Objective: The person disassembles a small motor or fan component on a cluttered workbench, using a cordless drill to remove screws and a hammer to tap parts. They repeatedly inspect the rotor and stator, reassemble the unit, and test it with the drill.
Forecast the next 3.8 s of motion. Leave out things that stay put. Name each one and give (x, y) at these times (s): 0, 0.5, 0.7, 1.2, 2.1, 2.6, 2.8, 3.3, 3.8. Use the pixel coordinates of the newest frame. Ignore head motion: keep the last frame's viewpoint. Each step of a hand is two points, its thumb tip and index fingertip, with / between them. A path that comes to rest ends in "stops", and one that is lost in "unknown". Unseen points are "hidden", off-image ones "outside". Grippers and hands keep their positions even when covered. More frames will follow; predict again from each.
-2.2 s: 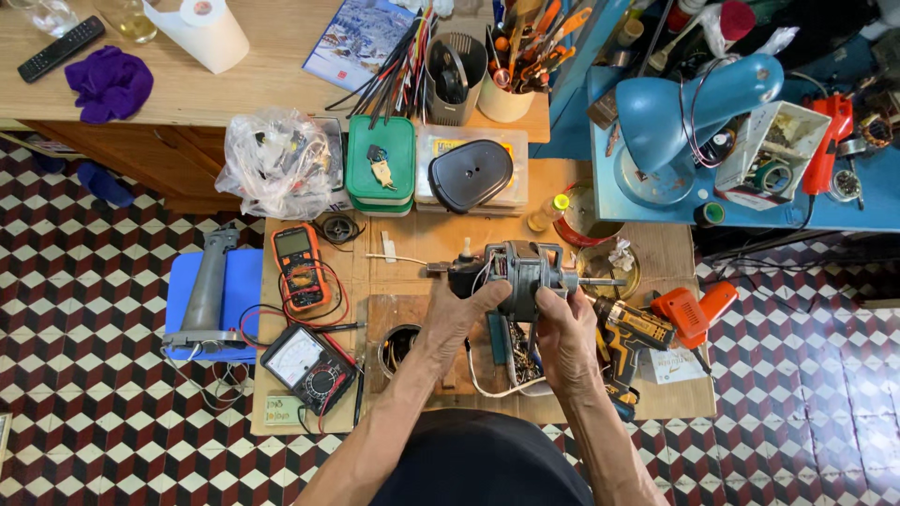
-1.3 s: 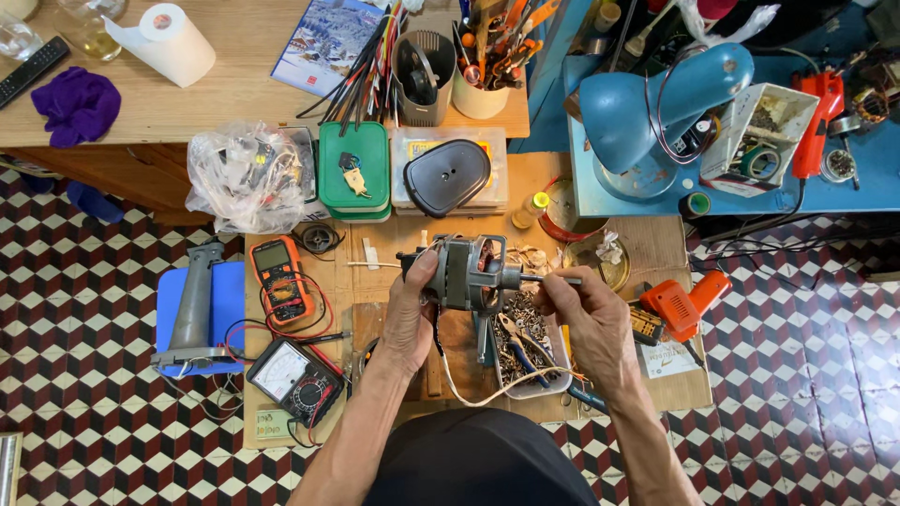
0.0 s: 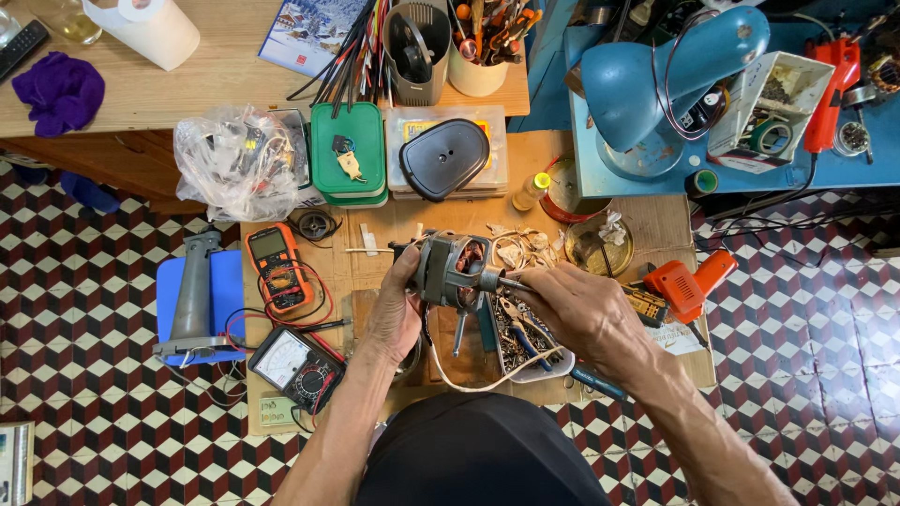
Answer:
grey electric fan motor: (450, 271) (452, 286) (444, 280) (470, 275) (438, 304) (426, 305) (427, 307) (446, 308) (533, 268)
left hand: (410, 256)/(435, 253) (412, 284)/(422, 225) (402, 252)/(432, 236) (430, 268)/(463, 278) (410, 304)/(419, 277) (390, 284)/(421, 287) (392, 282)/(424, 287) (397, 285)/(451, 284) (492, 239)/(536, 249)
right hand: (524, 298)/(527, 281) (528, 297)/(530, 337) (515, 312)/(521, 311) (501, 287)/(516, 293) (510, 280)/(508, 318) (511, 322)/(511, 309) (516, 327)/(516, 318) (482, 325)/(508, 344) (554, 296)/(571, 286)

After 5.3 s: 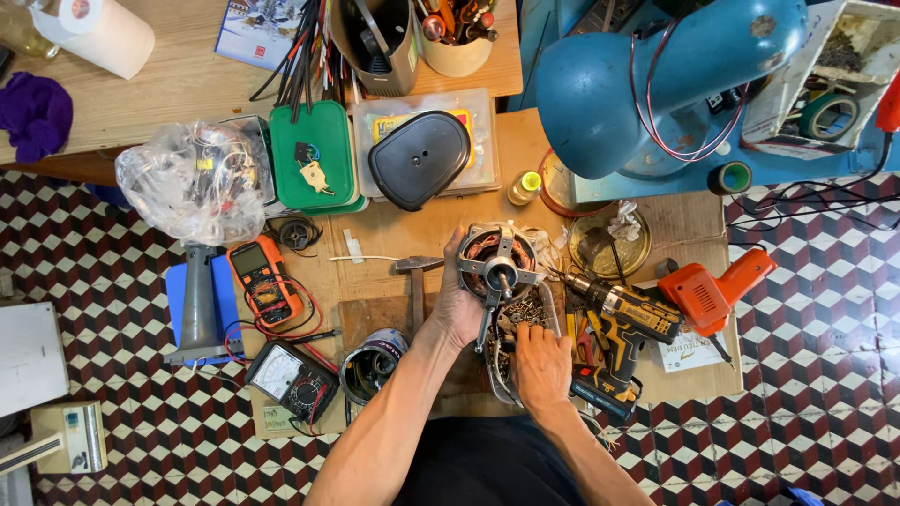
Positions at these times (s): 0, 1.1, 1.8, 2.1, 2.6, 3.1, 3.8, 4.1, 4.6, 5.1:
grey electric fan motor: (496, 264) (441, 294) (439, 289) (432, 280) (444, 294) (476, 297) (480, 299) (477, 294) (474, 287) (480, 284)
blue-handled pliers: hidden (554, 396) (544, 379) (526, 362) (507, 361) (498, 378) stops
left hand: (456, 228)/(507, 235) (389, 278)/(437, 274) (392, 287)/(432, 275) (375, 282)/(425, 265) (383, 282)/(456, 268) (418, 278)/(492, 273) (419, 268)/(499, 274) (418, 268)/(502, 277) (411, 268)/(493, 271) (413, 268)/(493, 257)
right hand: (516, 356)/(523, 338) (570, 375)/(548, 373) (546, 354)/(552, 337) (518, 362)/(524, 334) (505, 364)/(535, 332) (526, 355)/(551, 330) (524, 360)/(547, 334) (523, 361)/(545, 336) (500, 366)/(559, 312) (444, 332)/(538, 261)

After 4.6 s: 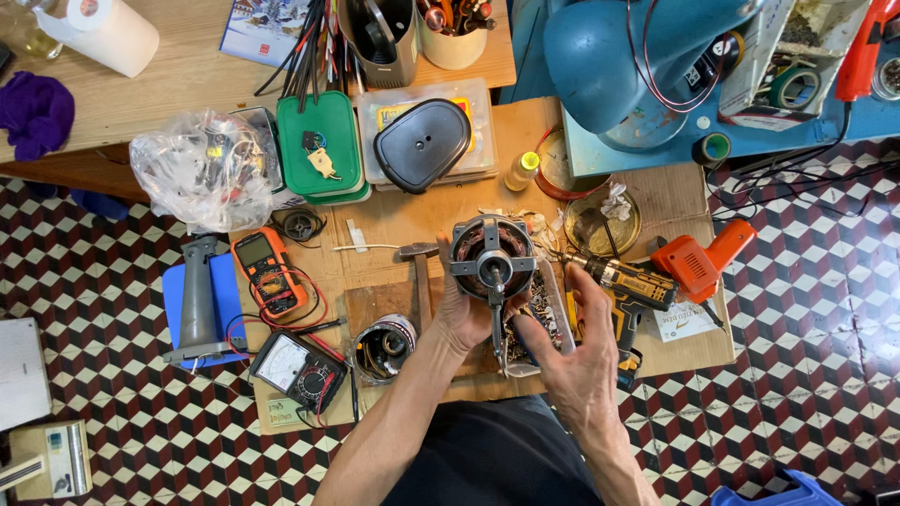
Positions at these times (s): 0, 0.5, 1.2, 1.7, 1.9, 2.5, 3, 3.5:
grey electric fan motor: (492, 259) (504, 246) (509, 238) (506, 241) (508, 239) (481, 237) (457, 242) (448, 249)
blue-handled pliers: (517, 332) (517, 332) (517, 332) (517, 332) (517, 332) (517, 332) (515, 322) (573, 311)
left hand: (433, 242)/(509, 244) (437, 237)/(509, 229) (462, 241)/(485, 229) (447, 242)/(486, 239) (494, 282)/(491, 233) (435, 225)/(468, 231) (408, 226)/(439, 228) (403, 238)/(425, 235)
right hand: (527, 322)/(579, 271) (475, 288)/(563, 213) (502, 283)/(556, 187) (497, 289)/(543, 190) (503, 283)/(538, 198) (538, 291)/(586, 245) (513, 335)/(533, 322) (554, 338)/(553, 325)

